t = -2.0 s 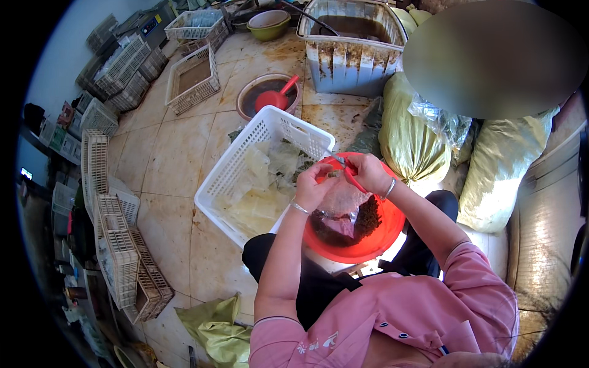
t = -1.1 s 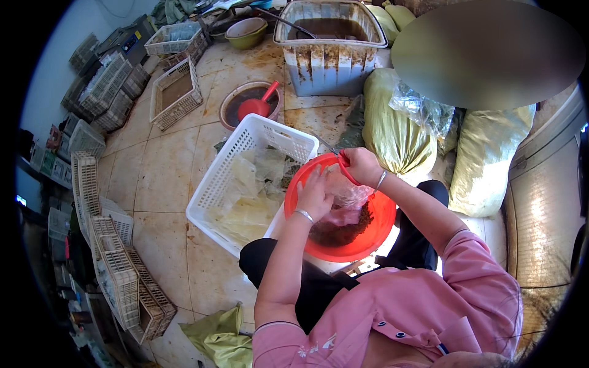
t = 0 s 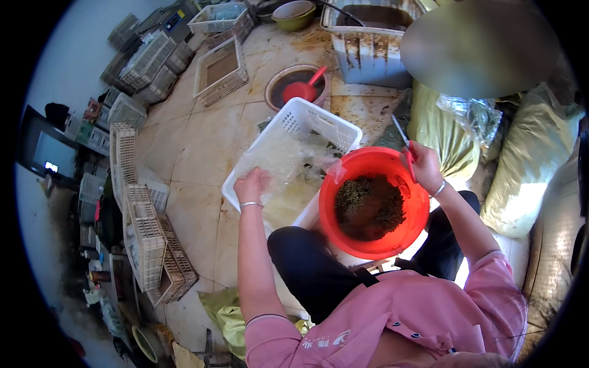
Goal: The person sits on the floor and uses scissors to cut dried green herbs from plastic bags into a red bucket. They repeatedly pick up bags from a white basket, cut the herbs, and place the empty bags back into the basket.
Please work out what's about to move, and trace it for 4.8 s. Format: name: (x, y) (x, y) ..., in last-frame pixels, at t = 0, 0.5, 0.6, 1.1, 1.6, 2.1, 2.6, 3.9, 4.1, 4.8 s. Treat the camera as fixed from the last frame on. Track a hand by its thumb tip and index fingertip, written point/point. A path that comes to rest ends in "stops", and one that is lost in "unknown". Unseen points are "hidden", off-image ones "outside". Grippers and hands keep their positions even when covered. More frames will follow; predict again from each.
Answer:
red-handled scissors: (407, 147) (404, 151) (400, 155) (400, 169) (396, 173) (388, 164) (399, 152) (402, 145) (419, 159) (385, 204)
clear plastic bag: (293, 166) (280, 186) (278, 192) hidden hidden hidden hidden hidden hidden hidden
clear plastic herb bag: hidden (334, 164) (334, 164) (334, 164) (336, 164) (310, 136) (393, 193) (363, 164) (350, 163) (347, 166)
left hand: (259, 170)/(261, 172) (268, 186)/(262, 177) (291, 178)/(291, 172) (323, 177)/(315, 170) (337, 173)/(330, 170) (299, 152)/(297, 149) (357, 195)/(351, 190) (353, 173)/(348, 162) (339, 169)/(333, 161) (338, 171)/(334, 162)
right hand: (403, 154)/(408, 153) (400, 157)/(406, 157) (398, 161)/(404, 160) (398, 173)/(403, 167) (400, 178)/(399, 170) (389, 172)/(396, 168) (389, 171)/(385, 156) (394, 155)/(401, 154) (403, 177)/(408, 178) (376, 207)/(382, 220)

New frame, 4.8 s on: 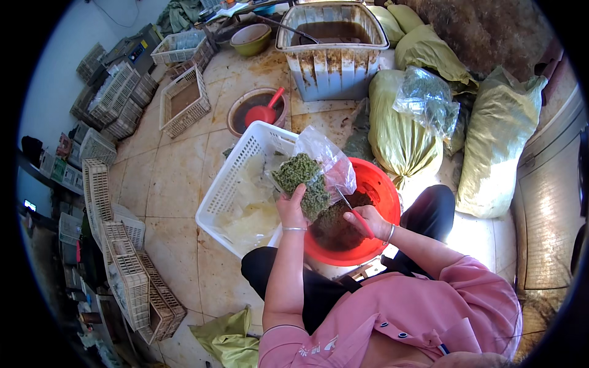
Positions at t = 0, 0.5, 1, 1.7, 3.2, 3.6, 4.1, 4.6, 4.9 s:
red-handled scissors: (353, 211) (345, 197) (346, 192) (348, 184) (350, 175) (353, 170) (346, 173) (357, 173) (369, 164)
clear plastic herb bag: (309, 180) (312, 180) (312, 181) (319, 184) (321, 196) (321, 197) (325, 201) (341, 198) (339, 194)
left hand: (302, 186)/(297, 179) (306, 187)/(303, 181) (307, 188)/(305, 183) (315, 193)/(312, 184) (301, 193)/(311, 189) (298, 190)/(313, 185) (306, 191)/(308, 190) (329, 209)/(324, 213) (311, 202)/(309, 207)
right hand: (344, 215)/(353, 227) (339, 199)/(347, 216) (339, 193)/(348, 211) (341, 186)/(342, 202) (339, 191)/(341, 189) (338, 187)/(339, 186) (339, 193)/(338, 190) (352, 180)/(357, 180) (366, 171)/(371, 175)

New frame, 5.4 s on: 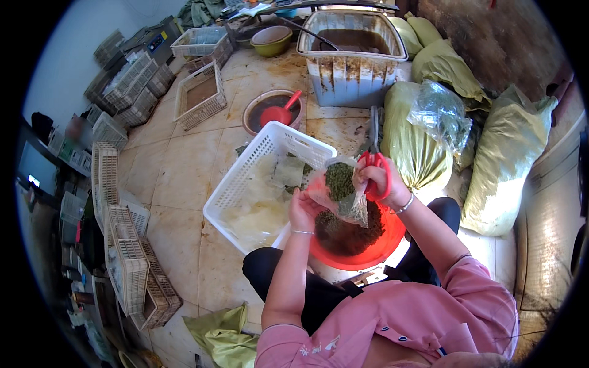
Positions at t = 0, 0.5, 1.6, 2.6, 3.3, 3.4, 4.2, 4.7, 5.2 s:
red-handled scissors: (374, 155) (378, 166) (395, 165) (378, 186) (358, 203) (369, 182) (363, 181) (384, 160) (382, 160)
clear plastic herb bag: (340, 188) (342, 189) (340, 209) (351, 196) (343, 199) (347, 197) (357, 205) (357, 192) (354, 198)
left hand: (301, 190)/(318, 188) (315, 193)/(319, 189) (323, 193)/(323, 193) (331, 189)/(330, 187) (324, 192)/(324, 190) (325, 191)/(325, 189) (342, 190)/(340, 189) (325, 190)/(313, 178) (323, 192)/(319, 181)
right hand: (360, 175)/(359, 175) (368, 184)/(368, 183) (390, 173)/(392, 174) (370, 191)/(369, 194) (364, 197)/(364, 197) (368, 186)/(369, 187) (366, 186)/(368, 184) (373, 170)/(376, 171) (372, 171)/(375, 171)

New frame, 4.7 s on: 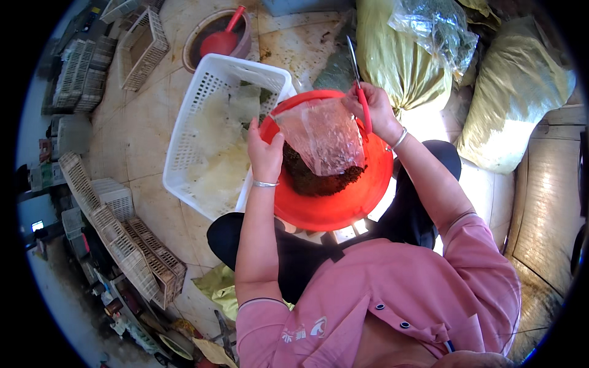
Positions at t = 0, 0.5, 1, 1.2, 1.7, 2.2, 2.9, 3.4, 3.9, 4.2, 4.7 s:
red-handled scissors: (359, 86) (356, 87) (312, 125) (330, 113) (318, 137) (311, 132) (306, 119) (356, 85) (347, 101) (350, 114) (352, 123)
clear plastic herb bag: (322, 135) (320, 142) (311, 155) (313, 149) (323, 172) (313, 167) (306, 156) (223, 163) (230, 166) (239, 174) hidden
left hand: (282, 133)/(265, 119) (278, 137)/(273, 121) (296, 135)/(291, 124) (288, 138)/(279, 132) (292, 146)/(290, 145) (288, 145)/(286, 144) (294, 153)/(290, 149) (196, 165)/(199, 164) (232, 180)/(223, 171) (245, 192)/(240, 187) (269, 138)/(269, 138)
right hand: (343, 102)/(349, 103) (342, 104)/(347, 103) (322, 130)/(322, 120) (323, 126)/(329, 123) (307, 148)/(310, 142) (312, 142)/(322, 138) (303, 132)/(308, 126) (342, 99)/(348, 98) (346, 107)/(355, 108) (352, 120)/(360, 118) (357, 132)/(356, 124)

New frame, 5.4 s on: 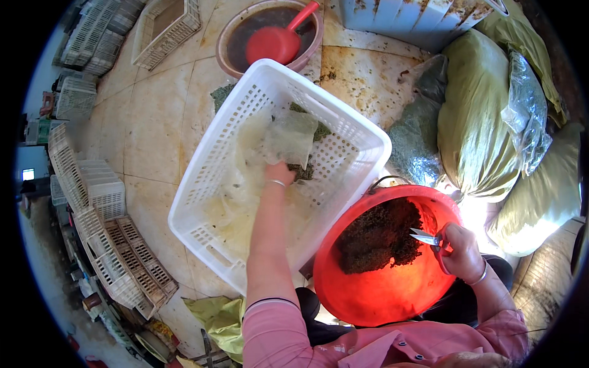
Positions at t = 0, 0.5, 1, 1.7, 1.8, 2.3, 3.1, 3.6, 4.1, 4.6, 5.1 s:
red-handled scissors: (438, 242) (435, 246) (427, 252) (423, 244) (426, 239) (404, 298) (450, 301) (408, 305) (414, 292) (428, 280) (434, 276)
clear plastic herb bag: (300, 170) (304, 176) (294, 197) (257, 181) (255, 175) (355, 232) (341, 233) (355, 234) (367, 236) (386, 257) (386, 263)
left hand: (294, 181)/(283, 161) (300, 193)/(284, 178) (290, 215)/(276, 211) (264, 211)/(259, 201) (261, 212)/(256, 201) (368, 290)/(360, 269) (349, 282)/(342, 253) (361, 283)/(353, 252) (371, 281)/(364, 256) (378, 291)/(375, 263) (375, 296)/(377, 269)
right hand: (442, 249)/(445, 242) (441, 253)/(443, 245) (433, 258)/(437, 250) (430, 252)/(436, 245) (429, 250)/(437, 244) (410, 299)/(429, 297) (429, 320)/(429, 302) (396, 313)/(398, 314) (408, 301)/(402, 303) (424, 285)/(414, 291) (427, 290)/(417, 282)

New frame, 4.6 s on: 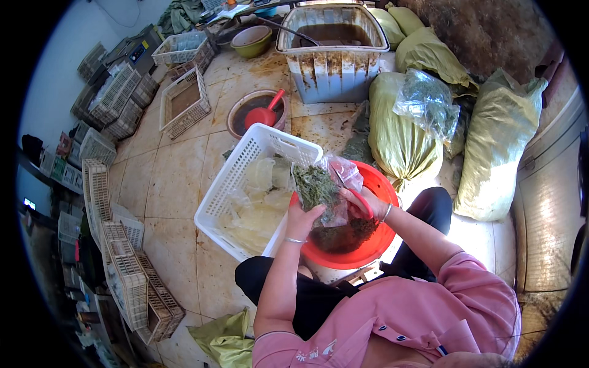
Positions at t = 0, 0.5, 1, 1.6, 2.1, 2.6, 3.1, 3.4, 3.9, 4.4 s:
red-handled scissors: (347, 189) (347, 182) (352, 193) (349, 172) (353, 172) (348, 159) (364, 157) (361, 167) (396, 168) (344, 191)
clear plastic herb bag: (321, 188) (322, 191) (314, 186) (323, 193) (334, 197) (328, 192) (319, 188) (326, 189) (338, 196) (350, 218)
left hand: (322, 207)/(318, 194) (321, 209)/(321, 199) (307, 195)/(307, 192) (305, 192)/(315, 191) (314, 201)/(312, 205) (298, 194)/(304, 197) (295, 186)/(312, 179) (304, 191)/(306, 195) (330, 206)/(328, 208) (333, 206)/(329, 210)
right hand: (343, 189)/(348, 206) (342, 186)/(345, 197) (347, 204)/(357, 213) (340, 189)/(338, 189) (348, 183)/(347, 183) (337, 176)/(338, 179) (349, 176)/(347, 175) (350, 182)/(351, 182) (385, 176)/(386, 179) (351, 198)/(351, 192)

